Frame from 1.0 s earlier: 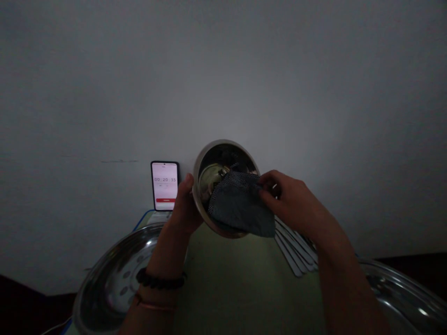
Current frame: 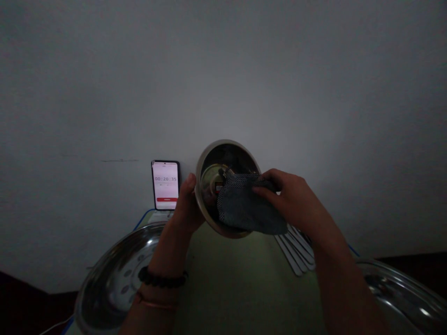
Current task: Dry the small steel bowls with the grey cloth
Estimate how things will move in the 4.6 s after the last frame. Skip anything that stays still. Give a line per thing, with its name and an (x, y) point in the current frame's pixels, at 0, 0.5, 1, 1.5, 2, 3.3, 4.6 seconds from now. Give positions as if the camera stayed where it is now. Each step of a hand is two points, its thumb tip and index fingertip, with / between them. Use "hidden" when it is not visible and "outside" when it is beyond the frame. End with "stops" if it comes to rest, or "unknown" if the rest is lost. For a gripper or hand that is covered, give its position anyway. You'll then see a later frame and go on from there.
small steel bowl: (228, 189) (230, 191) (228, 191) (238, 188) (239, 181) (227, 180) (237, 253)
grey cloth: (248, 203) (248, 204) (244, 192) (232, 214) hidden (218, 188) (239, 246)
left hand: (194, 170)/(223, 173) (194, 169)/(226, 168) (193, 169)/(225, 170) (212, 174)/(228, 171) (217, 180)/(219, 151) (199, 157)/(206, 155) (218, 258)/(219, 246)
right hand: (256, 186)/(255, 185) (255, 187)/(249, 183) (237, 211)/(231, 199) (230, 213)/(205, 204) unknown

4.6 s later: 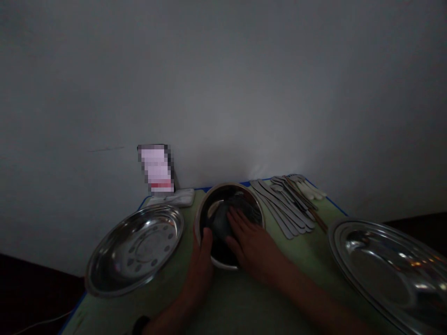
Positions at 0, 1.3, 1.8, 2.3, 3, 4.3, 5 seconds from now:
small steel bowl: (229, 225) (230, 228) (238, 238) (245, 247) (230, 231) hidden (249, 235)
grey cloth: (230, 219) (246, 213) (239, 205) (224, 215) (254, 218) (240, 231) (296, 208)
left hand: (210, 231)/(212, 221) (198, 224)/(215, 213) (204, 221)/(223, 217) (206, 224)/(220, 223) (201, 225)/(213, 216) unknown
right hand: (226, 237)/(227, 214) (249, 226)/(237, 207) (240, 206)/(242, 186) (220, 214)/(217, 199) (256, 224)/(261, 196) (247, 264)/(233, 244) (286, 210)/(275, 215)

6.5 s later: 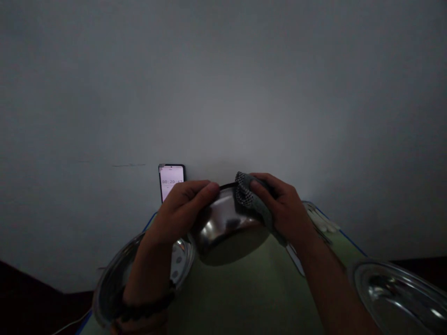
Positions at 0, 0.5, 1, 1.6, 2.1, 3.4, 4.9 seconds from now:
small steel bowl: (229, 224) (225, 196) (240, 239) (241, 205) (237, 226) (237, 202) (242, 231)
grey cloth: (254, 201) (273, 196) (262, 219) (285, 201) (271, 208) (282, 207) (278, 209)
left hand: (223, 187)/(214, 210) (187, 169)/(188, 178) (241, 193)/(234, 220) (212, 171)/(213, 183) (222, 177)/(220, 197) (210, 179)/(212, 188) (236, 188)/(232, 205)
right hand: (248, 184)/(240, 181) (265, 177)/(254, 178) (244, 196)/(247, 209) (273, 176)/(264, 184) (259, 183)/(250, 190) (269, 182)/(258, 191) (266, 186)/(262, 197)

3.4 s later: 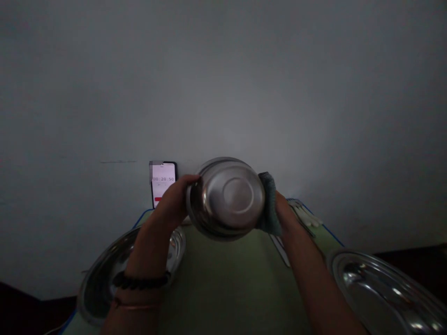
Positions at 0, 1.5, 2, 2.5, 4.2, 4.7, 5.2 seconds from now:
small steel bowl: (226, 198) (229, 225) (226, 183) (233, 211) (226, 218) (219, 175) (227, 184)
grey cloth: (268, 203) (263, 205) (269, 200) (275, 197) (268, 201) (234, 215) (279, 173)
left hand: (200, 177)/(202, 185) (224, 184)/(220, 200) (190, 162)/(198, 175) (214, 172)/(216, 187) (212, 171)/(209, 194) (182, 168)/(203, 173) (199, 163)/(205, 184)

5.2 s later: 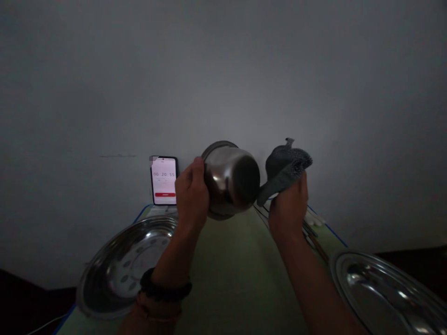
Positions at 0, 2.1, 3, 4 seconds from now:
small steel bowl: (229, 181) (236, 176) (238, 175) (223, 163)
grey cloth: (284, 170) (278, 170) (282, 163) (233, 171)
left hand: (201, 158)/(206, 179) (200, 150)/(222, 165) (205, 163)/(223, 159) (197, 169)/(210, 157)
right hand: (289, 169)/(278, 155) (286, 170)/(278, 150) (279, 171)/(267, 158) (220, 200)/(216, 173)

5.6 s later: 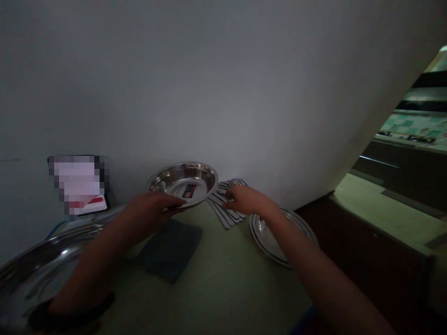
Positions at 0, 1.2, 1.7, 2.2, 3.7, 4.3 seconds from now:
small steel bowl: (184, 185) (198, 214) (192, 246) (197, 230) hidden hidden
grey cloth: (172, 249) (172, 249) (172, 249) (172, 249) (159, 253) (144, 251)
stack of nested steel bowls: (283, 237) (275, 225) (209, 220) (204, 216) (280, 235) (280, 235)
left hand: (180, 210)/(188, 205) (189, 244)/(196, 243) (164, 283)/(192, 267) (176, 252)/(154, 217) (135, 247)/(124, 251) (94, 290)/(75, 304)
right hand: (226, 205)/(225, 201) (261, 203)/(258, 196) (222, 199)/(220, 200) (211, 208)/(207, 194) (170, 260)/(173, 238) (165, 250)/(168, 241)

